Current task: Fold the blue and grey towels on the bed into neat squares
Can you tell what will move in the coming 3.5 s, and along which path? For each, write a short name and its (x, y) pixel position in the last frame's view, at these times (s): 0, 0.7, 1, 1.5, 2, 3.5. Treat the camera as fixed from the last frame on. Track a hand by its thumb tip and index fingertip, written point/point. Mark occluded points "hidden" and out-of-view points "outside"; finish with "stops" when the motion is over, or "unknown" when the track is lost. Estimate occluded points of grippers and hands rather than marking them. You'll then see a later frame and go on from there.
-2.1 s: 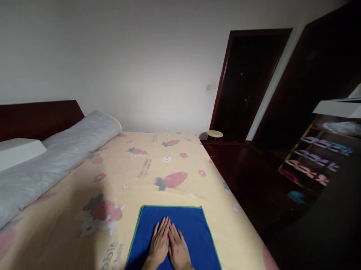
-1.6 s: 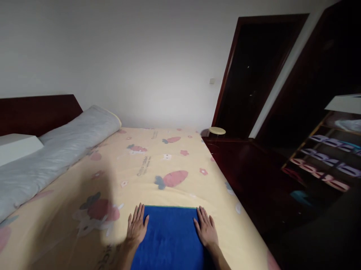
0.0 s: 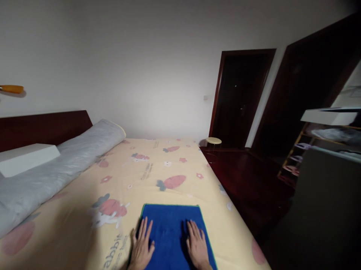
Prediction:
left hand: (149, 242)/(152, 222) (161, 266)/(166, 243) (155, 262)/(156, 243) (140, 266)/(138, 248) (141, 266)/(138, 248) (143, 263)/(142, 245)
right hand: (188, 237)/(186, 223) (179, 263)/(174, 245) (187, 263)/(184, 246) (193, 265)/(195, 248) (193, 265)/(196, 248) (201, 269)/(201, 250)

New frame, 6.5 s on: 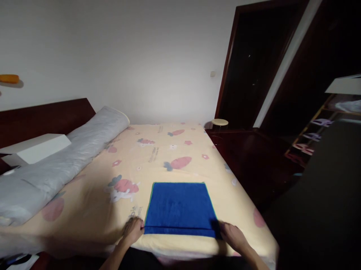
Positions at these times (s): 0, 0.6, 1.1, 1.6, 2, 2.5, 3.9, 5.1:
left hand: (140, 228)/(142, 229) (143, 230)/(149, 222) (153, 227)/(149, 226) (155, 227)/(149, 222) (154, 227)/(148, 222) (159, 233)/(163, 226) (157, 234)/(157, 223) (154, 226)/(153, 223)
right hand: (224, 231)/(218, 226) (224, 231)/(214, 222) (214, 230)/(214, 228) (190, 241)/(185, 232) (164, 235)/(163, 234) (167, 235)/(166, 234) (219, 232)/(220, 229) (214, 229)/(217, 232)

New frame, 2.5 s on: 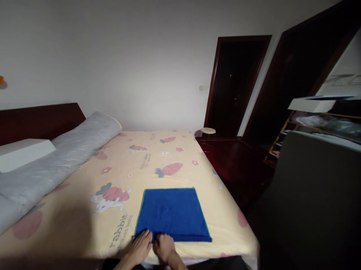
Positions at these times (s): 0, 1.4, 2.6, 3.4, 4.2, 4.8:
left hand: (150, 242)/(154, 234) (148, 243)/(148, 232) (145, 234)/(144, 231) (163, 244)/(165, 229) (134, 249)/(139, 239) (133, 245)/(139, 239)
right hand: (158, 243)/(157, 242) (208, 235)/(209, 232) (204, 233)/(207, 236) (187, 249)/(186, 235) (211, 244)/(201, 234) (209, 239)/(202, 234)

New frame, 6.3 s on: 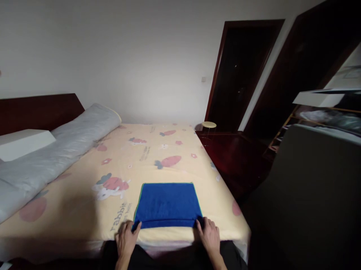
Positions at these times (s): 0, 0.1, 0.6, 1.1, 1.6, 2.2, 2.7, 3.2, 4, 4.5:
left hand: (136, 225)/(135, 225) (137, 225)/(134, 223) (174, 242)/(175, 223) (171, 241)/(175, 225) (141, 231)/(141, 219) (151, 225)/(140, 218) (161, 230)/(167, 220) (143, 223)/(145, 217) (143, 218)/(145, 211) (154, 232)/(157, 218)
right hand: (199, 222)/(202, 221) (197, 222)/(203, 221) (199, 221)/(202, 222) (171, 234)/(169, 221) (196, 230)/(198, 220) (170, 233)/(170, 217) (166, 235)/(161, 221) (188, 226)/(188, 215) (190, 218)/(191, 212) (190, 232)/(184, 220)

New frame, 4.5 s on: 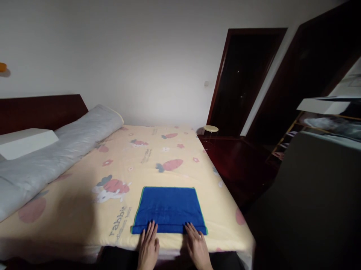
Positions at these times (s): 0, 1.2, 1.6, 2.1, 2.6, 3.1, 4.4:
left hand: (153, 238)/(158, 224) (137, 221)/(140, 220) (140, 220)/(143, 215) (159, 221)/(166, 220) (152, 217)/(154, 212) (146, 216)/(148, 211) (160, 214)/(164, 206)
right hand: (191, 240)/(185, 227) (199, 221)/(197, 218) (200, 223)/(194, 217) (181, 224)/(175, 219) (189, 222)/(187, 215) (192, 219)/(192, 213) (175, 215)/(174, 207)

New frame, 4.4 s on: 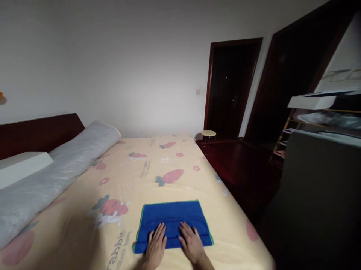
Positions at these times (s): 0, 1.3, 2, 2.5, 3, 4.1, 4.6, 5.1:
blue towel with green trim: (173, 224) (173, 224) (173, 225) (173, 225) (174, 225) (173, 229) (173, 236) (173, 235)
left hand: (163, 237)/(167, 226) (150, 228)/(154, 218) (169, 252)/(172, 237) (148, 254)/(153, 237) (139, 253)/(146, 239) (137, 252)/(140, 247) (134, 258)/(139, 253) (153, 262)/(161, 243)
right hand: (179, 236)/(178, 227) (197, 224)/(196, 217) (172, 253)/(168, 239) (201, 251)/(195, 235) (210, 245)/(201, 236) (215, 249)/(206, 243) (214, 252)/(208, 246) unknown

